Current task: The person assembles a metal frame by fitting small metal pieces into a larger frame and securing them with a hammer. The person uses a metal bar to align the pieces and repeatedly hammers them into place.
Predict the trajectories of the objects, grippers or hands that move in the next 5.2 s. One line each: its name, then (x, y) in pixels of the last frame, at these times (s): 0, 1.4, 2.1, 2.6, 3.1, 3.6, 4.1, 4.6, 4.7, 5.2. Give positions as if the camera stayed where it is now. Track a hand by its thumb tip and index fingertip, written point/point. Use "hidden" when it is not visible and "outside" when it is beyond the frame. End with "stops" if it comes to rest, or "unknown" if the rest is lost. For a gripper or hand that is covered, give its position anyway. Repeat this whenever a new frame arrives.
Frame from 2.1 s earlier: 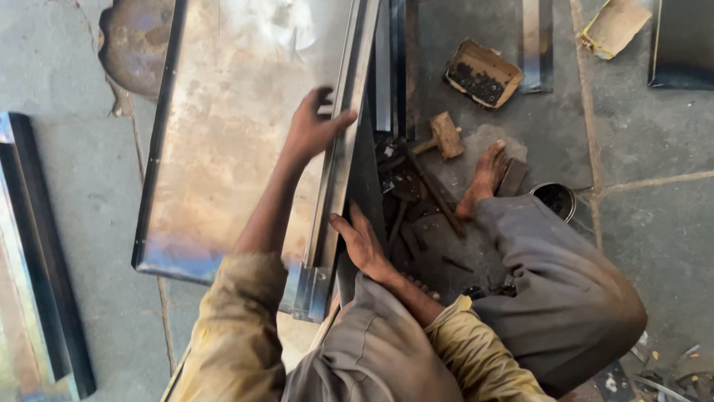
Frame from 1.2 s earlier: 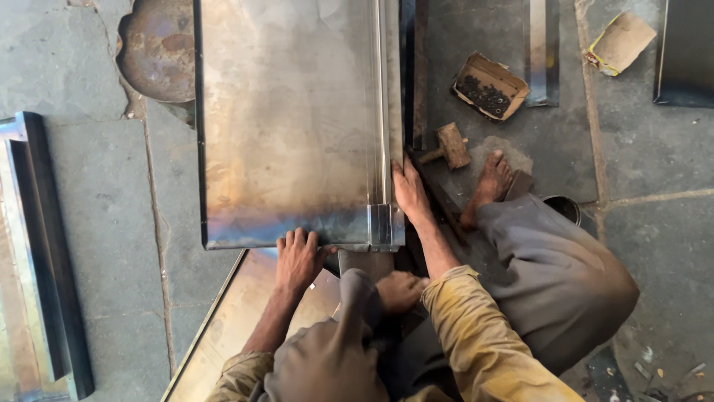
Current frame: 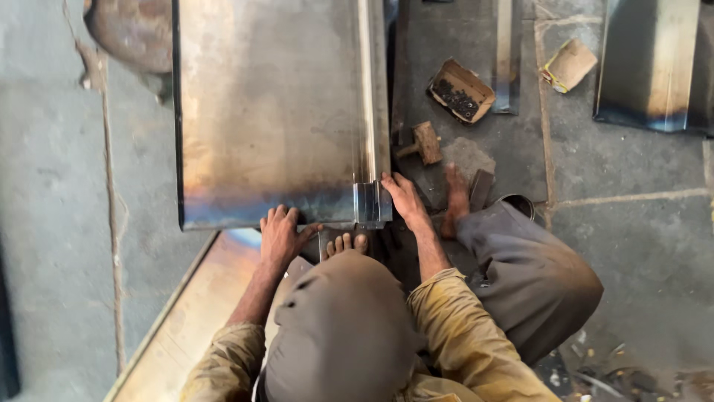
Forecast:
large metal panel with ribbed edge channel: (283, 109) (314, 176) (334, 190) (340, 201) (343, 206) (351, 199) (280, 161) stops
small rectangular metal sheet: hidden hidden hidden hidden hidden (292, 315) (250, 309) (323, 246) (331, 241) (387, 161)
left hand: (322, 223)/(298, 216) (308, 247)/(301, 243) (295, 272)/(290, 264) (287, 284)/(286, 274) (294, 294)/(287, 274) (283, 316)/(282, 303) (219, 332)/(219, 324) (290, 253)/(291, 246) (295, 239)/(296, 237) (376, 160)/(373, 156)
right hand: (388, 176)/(385, 178) (355, 170)/(350, 173) (363, 176)/(356, 174) (371, 179)/(368, 178) (378, 183)/(374, 183) (382, 177)/(378, 177) (398, 196)/(413, 175) (362, 240)/(363, 221) (379, 231)/(386, 207) (390, 224)/(415, 192)

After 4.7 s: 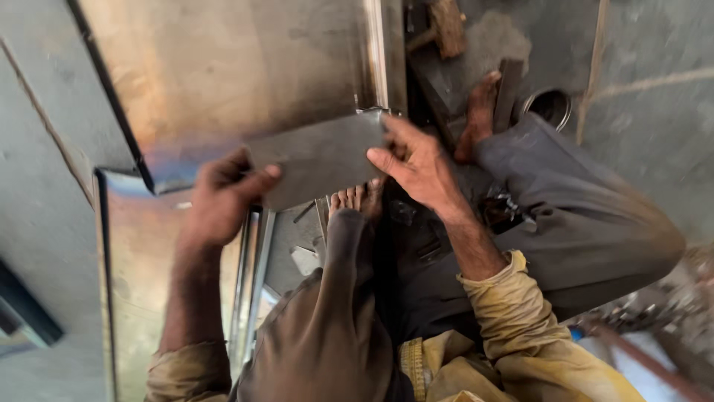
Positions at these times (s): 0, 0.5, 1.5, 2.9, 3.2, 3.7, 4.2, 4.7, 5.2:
small rectangular metal sheet: (318, 159) (391, 39) (382, 37) (392, 31) (394, 50) (392, 51) (393, 55) (358, 43) (265, 6)
left hand: (270, 162)/(271, 156) (375, 37)/(370, 30) (386, 29)/(376, 31) (393, 30)/(388, 39) (400, 42)/(390, 49) (397, 43)/(388, 50) (398, 48)/(387, 56) (359, 24)/(341, 27) (167, 1)/(198, 7)
right hand: (379, 144)/(386, 109) (386, 124)/(419, 80) (433, 140)/(428, 140) (402, 94)/(401, 91) (393, 52)/(397, 44) (399, 91)/(400, 87) (390, 86)/(395, 83) (428, 84)/(431, 70) outside

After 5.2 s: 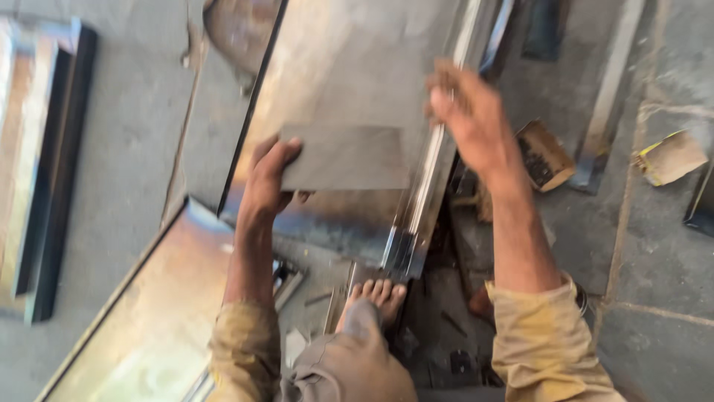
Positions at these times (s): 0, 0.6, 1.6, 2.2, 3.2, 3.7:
small rectangular metal sheet: (343, 157) (366, 198) (301, 206) (290, 207) (280, 204) (270, 209)
left hand: (295, 146)/(308, 150) (315, 180)/(390, 175) (259, 188)/(314, 178) (248, 195)/(300, 179) (242, 201)/(291, 184) (231, 208)/(282, 189)
right hand: (434, 101)/(440, 68) (386, 240)/(391, 225) (432, 149)/(434, 134) outside unknown

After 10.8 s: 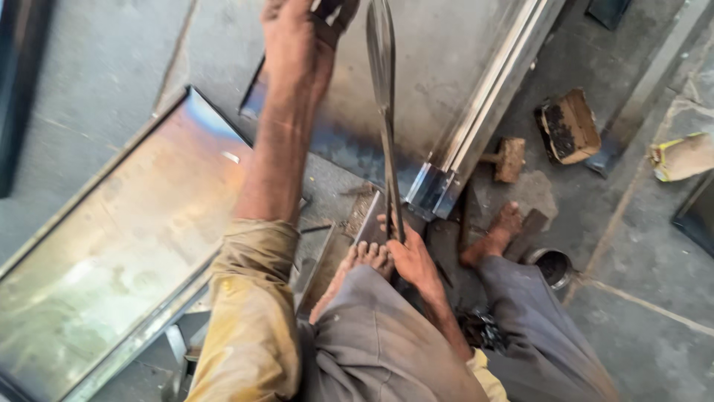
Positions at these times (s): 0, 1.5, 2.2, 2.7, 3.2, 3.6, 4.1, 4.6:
small rectangular metal sheet: (329, 9) hidden hidden (371, 41) (424, 119) (447, 114) (445, 110) (451, 150)
long metal shears: (386, 112) (386, 124) (392, 115) (393, 131) (401, 107) stops
small metal offcut strip: hidden hidden hidden (414, 66) (441, 157) (492, 181) hidden hidden
left hand: outside (345, 48)/(348, 56) unknown
right hand: (393, 245)/(383, 219) (381, 211)/(386, 216) (381, 227)/(387, 203) (386, 224)/(396, 198) (439, 155)/(442, 154) (493, 188)/(499, 188) (606, 323)/(615, 311) (488, 132)/(491, 121)

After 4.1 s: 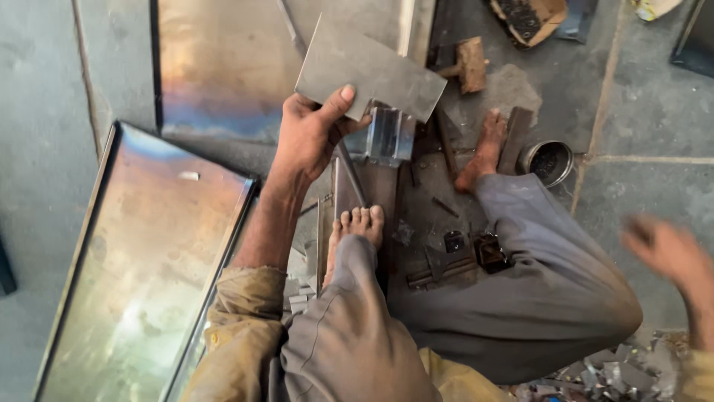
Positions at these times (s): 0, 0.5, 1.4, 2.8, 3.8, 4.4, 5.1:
small rectangular metal sheet: (368, 74) (391, 114) (211, 53) (220, 51) hidden (221, 57) (237, 52)
long metal shears: (312, 84) (312, 84) (310, 89) (318, 113) (305, 114) (307, 108) (314, 100)
left hand: (349, 93)/(356, 87) (365, 113)/(355, 57) (220, 62)/(234, 58) (230, 40)/(254, 38) (224, 50)/(222, 52) (233, 32)/(235, 32) (260, 52)/(254, 41)
right hand: (613, 224)/(620, 207) (422, 82)/(422, 67) (348, 193)/(353, 173) (374, 231)/(370, 191) (359, 211)/(349, 198) (357, 217)/(348, 202) (349, 208)/(347, 199)

